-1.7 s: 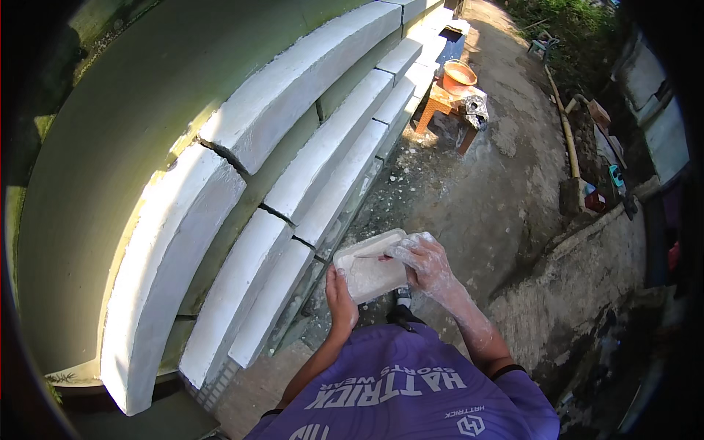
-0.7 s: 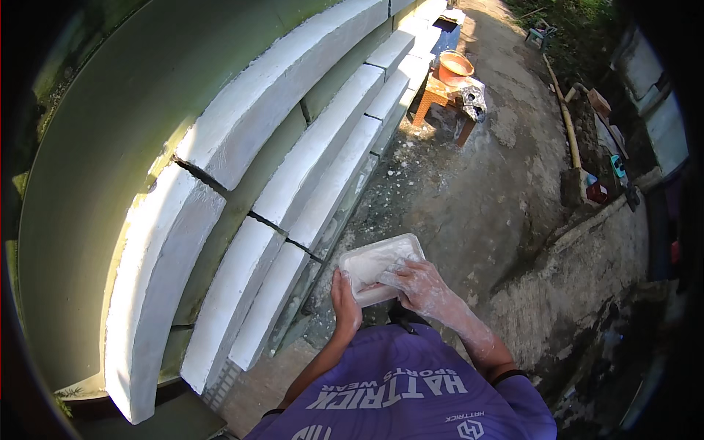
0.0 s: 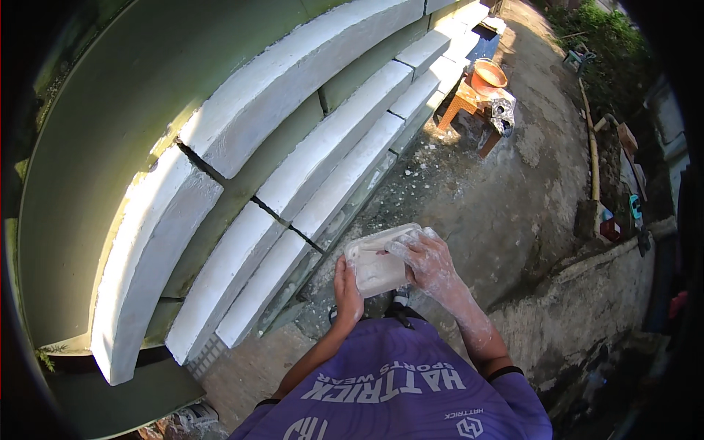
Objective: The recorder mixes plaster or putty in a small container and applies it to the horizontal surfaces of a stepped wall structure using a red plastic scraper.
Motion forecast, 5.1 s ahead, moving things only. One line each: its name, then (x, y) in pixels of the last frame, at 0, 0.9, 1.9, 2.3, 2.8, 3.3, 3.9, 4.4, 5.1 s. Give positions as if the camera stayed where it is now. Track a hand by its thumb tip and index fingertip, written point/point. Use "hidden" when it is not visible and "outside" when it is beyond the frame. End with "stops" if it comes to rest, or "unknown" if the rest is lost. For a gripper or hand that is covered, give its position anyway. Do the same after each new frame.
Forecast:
rectangular tub of white putty: (384, 262) (368, 270) (365, 274) (379, 269) (390, 258) (379, 264) (341, 280) (321, 299) (319, 316)
red plastic scraper: (387, 251) (362, 271) (372, 272) (381, 280) (396, 240) (380, 258) (343, 277) (307, 306) (320, 323)
left hand: (347, 265)/(352, 256) (329, 273)/(332, 261) (327, 278)/(330, 265) (340, 273)/(343, 261) (350, 273)/(352, 263) (345, 283)/(346, 271) (316, 307)/(314, 296) (300, 323)/(292, 306) (292, 326)/(287, 302)
right hand: (404, 271)/(390, 248) (388, 292)/(367, 275) (397, 282)/(378, 264) (410, 284)/(389, 263) (418, 249)/(399, 234) (405, 259)/(381, 250) (363, 290)/(341, 279) (336, 320)/(308, 314) (342, 332)/(318, 318)

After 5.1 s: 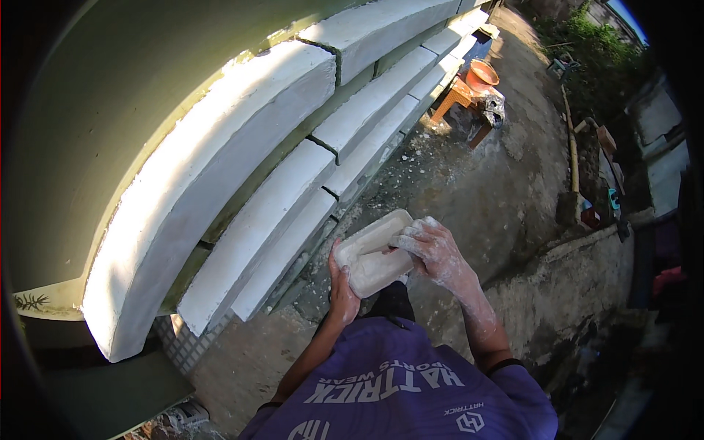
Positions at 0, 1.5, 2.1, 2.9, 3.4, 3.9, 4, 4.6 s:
rectangular tub of white putty: (376, 254) (367, 263) (381, 299) (295, 377) (255, 399) (240, 397) stops
red plastic scraper: (394, 249) (385, 240) (390, 266) (296, 327) (232, 322) (240, 315) (235, 331) (220, 342)
left hand: (348, 267)/(337, 245) (336, 282)/(324, 264) (358, 324)/(341, 311) (276, 395)/(268, 380) (240, 417)/(236, 402) (224, 417)/(222, 400) (225, 416)/(223, 401) (224, 410)/(225, 395)
right hand: (413, 258)/(396, 239) (398, 235)/(394, 228) (396, 257)/(387, 252) (308, 339)/(301, 324) (240, 330)/(226, 321) (247, 325)/(238, 310) (249, 343)/(235, 329) (241, 355)/(222, 341)

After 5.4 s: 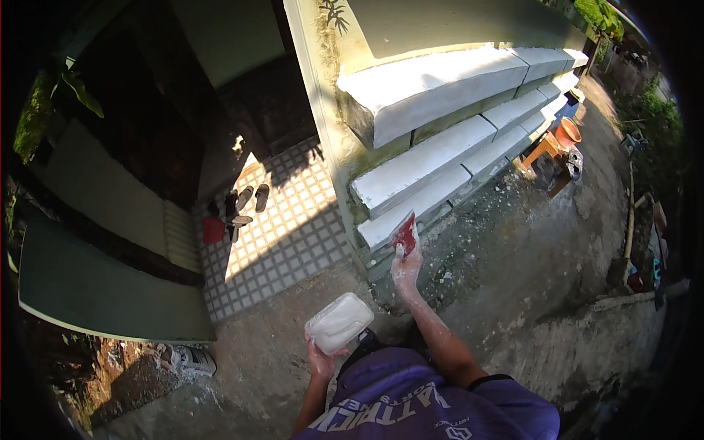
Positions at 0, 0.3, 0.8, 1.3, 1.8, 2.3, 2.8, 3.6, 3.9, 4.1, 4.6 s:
rectangular tub of white putty: (340, 323) (338, 325) (338, 327) (337, 323) (337, 323) (344, 314) (346, 296) stops
red plastic scraper: (405, 235) (369, 237) (382, 225) (404, 205) (410, 199) (417, 210) (435, 200) (400, 193) (410, 184) (398, 195) (393, 207)
left hand: (309, 338)/(314, 323) (308, 340)/(315, 325) (308, 343)/(316, 328) (308, 338)/(314, 323) (308, 337)/(316, 323) (313, 327)/(321, 313) (316, 310)/(321, 296) (317, 309)/(323, 295) (314, 311)/(318, 297) stops
right hand: (395, 245)/(407, 228) (366, 258)/(371, 235) (382, 244)/(388, 221) (406, 226)/(402, 204) (407, 217)/(402, 197) (422, 209)/(422, 202) (439, 205)/(438, 198) (408, 218)/(394, 198) (413, 212)/(400, 193) (399, 218)/(390, 200) (402, 223)/(389, 209)

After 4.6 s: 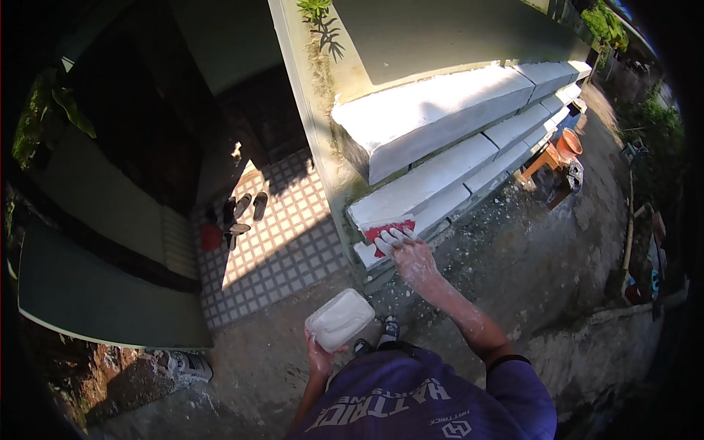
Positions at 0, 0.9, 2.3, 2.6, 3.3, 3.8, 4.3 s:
red plastic scraper: (389, 233) (403, 218) (425, 195) (436, 176) (401, 210) (390, 222) (387, 229)
left hand: (310, 334)/(314, 319) (310, 331)/(315, 317) (315, 323)/(323, 309) (317, 322)/(326, 308) (308, 325)/(311, 310) (307, 331)/(313, 315) (308, 331)/(310, 316)
right hand: (398, 249)/(385, 235) (417, 232)/(399, 219) (430, 211)/(423, 195) (441, 199)/(436, 183) (403, 232)/(394, 217) (399, 241)/(390, 225) (403, 244)/(388, 234)

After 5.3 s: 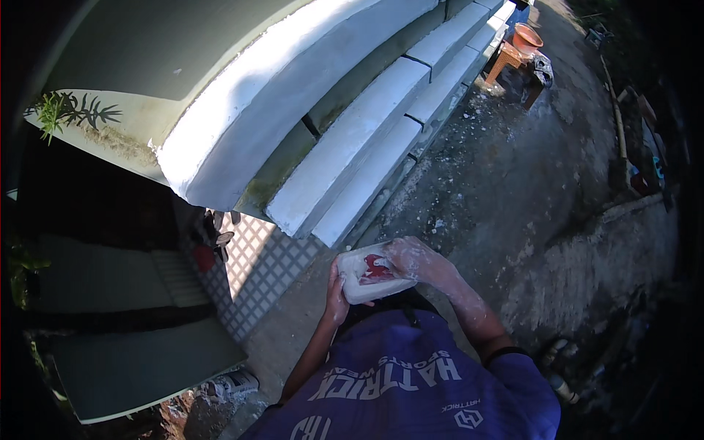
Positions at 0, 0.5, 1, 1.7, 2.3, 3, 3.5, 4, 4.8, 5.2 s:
rectangular tub of white putty: (377, 273) (372, 275) (323, 285) (300, 283) (301, 282) (296, 282) (291, 281) (285, 282) stops
red plastic scraper: (378, 267) (387, 256) (364, 266) (341, 233) (325, 229) (310, 244) (314, 239) (332, 224) (332, 255) (334, 233)
left hand: (340, 274)/(340, 255) (336, 270)/(344, 251) (290, 277)/(301, 262) (266, 281)/(276, 266) (268, 280)/(278, 266) (265, 280)/(276, 267) (258, 282)/(271, 271) (252, 282)/(264, 271) (253, 284)/(266, 274) (250, 288)/(259, 276)
right hand: (393, 265)/(385, 252) (400, 244)/(396, 242) (372, 273)/(378, 261) (343, 236)/(352, 225) (324, 235)/(334, 224) (304, 262)/(312, 241) (310, 268)/(312, 251) (328, 247)/(331, 229) (342, 279)/(337, 261) (336, 253)/(328, 237)

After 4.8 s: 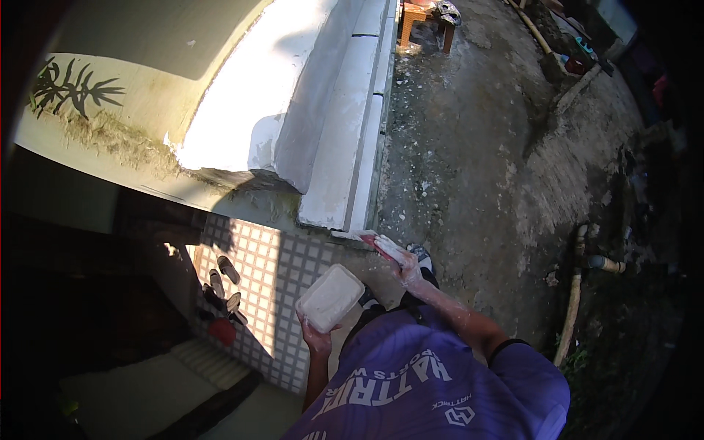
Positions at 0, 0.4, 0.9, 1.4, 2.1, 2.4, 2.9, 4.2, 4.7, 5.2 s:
rectangular tub of white putty: (330, 298) (326, 300) (336, 303) (343, 303) (347, 300) (347, 296) (353, 280) (509, 189) (517, 130) (508, 74)
red plastic scraper: (372, 241) (354, 228) (363, 212) (354, 231) (368, 235) (368, 196) (360, 232) (518, 156) (511, 107) (502, 53)
left hand: (303, 318)/(309, 302) (302, 323)/(303, 308) (315, 331)/(313, 314) (326, 332)/(321, 316) (332, 332)/(327, 313) (330, 326)/(324, 308) (320, 306)/(328, 288) (493, 177)/(492, 176) (503, 114)/(502, 118) (496, 59)/(496, 64)
right hand: (392, 259)/(382, 243) (365, 246)/(350, 234) (369, 227)/(353, 221) (375, 230)/(362, 231) (386, 244)/(367, 241) (372, 210)/(357, 200) (375, 235)/(360, 229) (528, 162)/(519, 159) (521, 115)/(510, 112) (533, 74)/(520, 74)

